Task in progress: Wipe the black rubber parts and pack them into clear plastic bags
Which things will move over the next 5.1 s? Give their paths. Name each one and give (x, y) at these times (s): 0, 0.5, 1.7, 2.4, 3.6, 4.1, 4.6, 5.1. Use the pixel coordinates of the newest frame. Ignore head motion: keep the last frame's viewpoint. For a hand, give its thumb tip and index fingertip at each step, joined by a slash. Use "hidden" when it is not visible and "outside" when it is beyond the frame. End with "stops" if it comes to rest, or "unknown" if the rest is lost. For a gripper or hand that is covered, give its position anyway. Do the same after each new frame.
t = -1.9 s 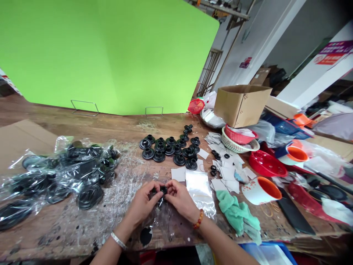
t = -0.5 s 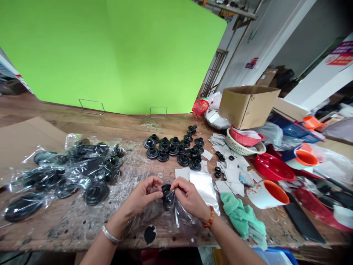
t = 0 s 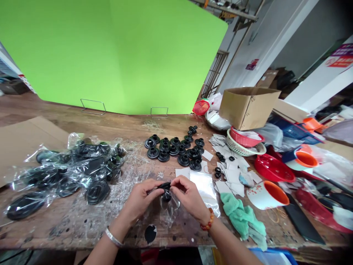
black round rubber part: (166, 191) (166, 191) (135, 156) stops
clear plastic bag: (169, 206) (167, 196) (135, 156) stops
black round rubber part: (184, 159) (184, 159) (184, 159) (184, 159) (161, 190) (158, 192) (161, 203) (132, 166)
clear plastic bag: hidden hidden (163, 210) (166, 196) (159, 207) (160, 204) (162, 202) (130, 169)
left hand: (163, 190)/(168, 184) (161, 188)/(162, 183) (161, 182)/(156, 197) (160, 181)/(157, 187) (162, 185)/(161, 185) (158, 181)/(154, 181) (159, 187)/(156, 190) (130, 158)/(126, 157)
right hand: (174, 187)/(170, 187) (172, 185)/(165, 185) (163, 183)/(163, 192) (179, 174)/(176, 183) (163, 178)/(158, 179) (165, 184)/(165, 187) (165, 186)/(167, 189) (187, 176)/(186, 176)

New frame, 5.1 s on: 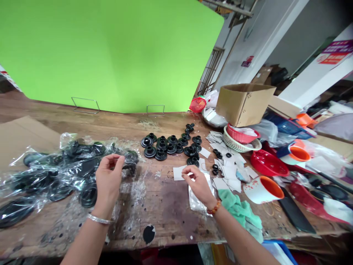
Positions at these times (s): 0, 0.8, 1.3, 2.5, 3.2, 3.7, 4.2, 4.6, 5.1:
black round rubber part: (161, 155) (161, 155) (161, 155) (161, 155) (161, 155) (161, 155) (160, 155) (158, 161) (155, 169)
clear plastic bag: hidden (199, 188) (200, 190) (205, 185) (181, 202) (158, 198) (150, 186) (159, 192) (167, 193)
left hand: (126, 157)/(122, 157) (194, 225)/(202, 212) (192, 221)/(201, 212) (211, 226)/(213, 210) (177, 186)/(177, 185) (154, 177)/(153, 183) (148, 177)/(147, 181) (155, 181)/(153, 181) (163, 187)/(164, 188)
right hand: (185, 174)/(184, 175) (204, 186)/(202, 189) (205, 185)/(201, 182) (209, 167)/(204, 164) (181, 185)/(180, 185) (161, 169)/(167, 180) (165, 155)/(157, 151) (159, 165)/(159, 163) (160, 159)/(163, 161)

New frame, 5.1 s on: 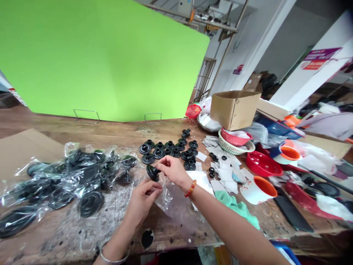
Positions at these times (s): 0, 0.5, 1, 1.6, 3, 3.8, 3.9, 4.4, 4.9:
black round rubber part: (153, 173) (160, 192) (155, 195) (125, 164) (122, 163) stops
clear plastic bag: (164, 195) (165, 208) (154, 205) (126, 164) (122, 164) stops
black round rubber part: (148, 158) (148, 158) (148, 158) (148, 158) (162, 181) stops
clear plastic bag: hidden hidden hidden hidden hidden (203, 186) (200, 190) (176, 200) (165, 205)
left hand: (160, 189)/(162, 190) (158, 183)/(155, 185) (154, 182)/(151, 184) (125, 151)/(122, 151) (158, 189)/(161, 180) (167, 189)/(165, 178) (188, 206)/(182, 182) (170, 192)/(172, 187) (164, 192)/(165, 195)
right hand: (157, 163)/(160, 165) (160, 178)/(159, 183) (161, 185)/(164, 187) (167, 176)/(168, 178) unknown

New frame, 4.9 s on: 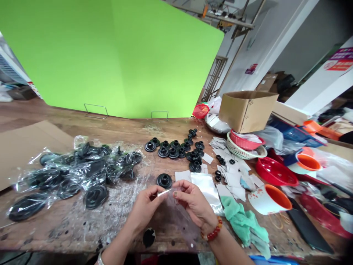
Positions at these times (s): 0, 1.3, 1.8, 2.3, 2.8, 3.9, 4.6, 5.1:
black round rubber part: (164, 180) (164, 180) (163, 181) (164, 179) (161, 192) (161, 193) (155, 196) (151, 154)
clear plastic bag: (168, 206) (164, 213) (158, 204) (157, 202) (160, 212) (159, 209) (144, 203) (150, 154)
right hand: (172, 195)/(173, 187) (170, 186)/(174, 204) (168, 181)/(159, 175) (164, 177)/(166, 174) (168, 191)/(167, 192) (169, 190)/(170, 192) (164, 194)/(169, 191) (192, 178)/(191, 178)

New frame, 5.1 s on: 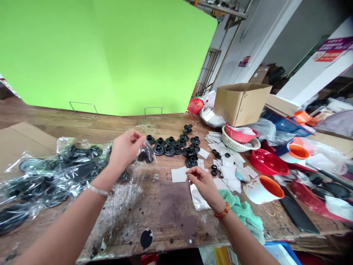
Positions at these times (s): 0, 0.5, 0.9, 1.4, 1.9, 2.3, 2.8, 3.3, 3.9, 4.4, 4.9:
black round rubber part: (145, 153) (127, 146) (116, 141) stops
clear plastic bag: (145, 153) (127, 147) (115, 143) stops
black round rubber part: (159, 149) (159, 149) (159, 149) (159, 149) (159, 149) (159, 149) (159, 149) (159, 149) (159, 149) (155, 151) (160, 171)
clear plastic bag: hidden (202, 188) (202, 188) (202, 188) (204, 189) (204, 189) (223, 169) (178, 223) (151, 189) (147, 190) (159, 203)
left hand: (146, 139)/(143, 143) (137, 144)/(131, 138) (188, 208)/(194, 206) (195, 225)/(203, 206) (196, 225)/(204, 206) (196, 223)/(205, 205) (197, 225)/(205, 206) (173, 186)/(177, 189) (139, 175)/(141, 181) (149, 182)/(149, 183) (158, 181)/(158, 181)
right hand: (188, 175)/(188, 175) (209, 183)/(206, 182) (203, 185)/(201, 185) (205, 186)/(203, 187) (209, 181)/(206, 171) (207, 176)/(206, 177) (237, 167)/(232, 163) (182, 186)/(183, 197) (159, 163)/(162, 179) (156, 150)/(151, 150) (164, 169)/(161, 172)

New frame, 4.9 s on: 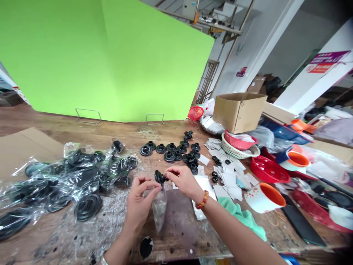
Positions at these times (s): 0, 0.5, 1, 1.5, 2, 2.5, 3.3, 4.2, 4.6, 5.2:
black round rubber part: (160, 177) (157, 191) (157, 190) (154, 190) (157, 196) (160, 196) (156, 191) (161, 212) (157, 196) (154, 184)
clear plastic bag: (159, 208) (167, 208) (158, 205) (157, 211) (160, 214) (161, 209) (156, 199) (158, 204) (157, 199) (155, 186)
left hand: (159, 187)/(158, 187) (159, 185)/(157, 185) (155, 183)/(152, 184) (151, 183)/(146, 184) (154, 187)/(151, 187) (151, 184)/(152, 183) (153, 188)/(150, 183) (150, 184)/(150, 183) (159, 203)/(160, 188) (155, 172)/(156, 169)
right hand: (165, 174)/(162, 178) (166, 190)/(167, 190) (165, 184)/(167, 188) (161, 184)/(160, 189) (163, 185)/(163, 190) (163, 184)/(164, 188) (164, 198)/(159, 198) (167, 204)/(162, 208) (165, 203)/(165, 199) (170, 189)/(168, 187)

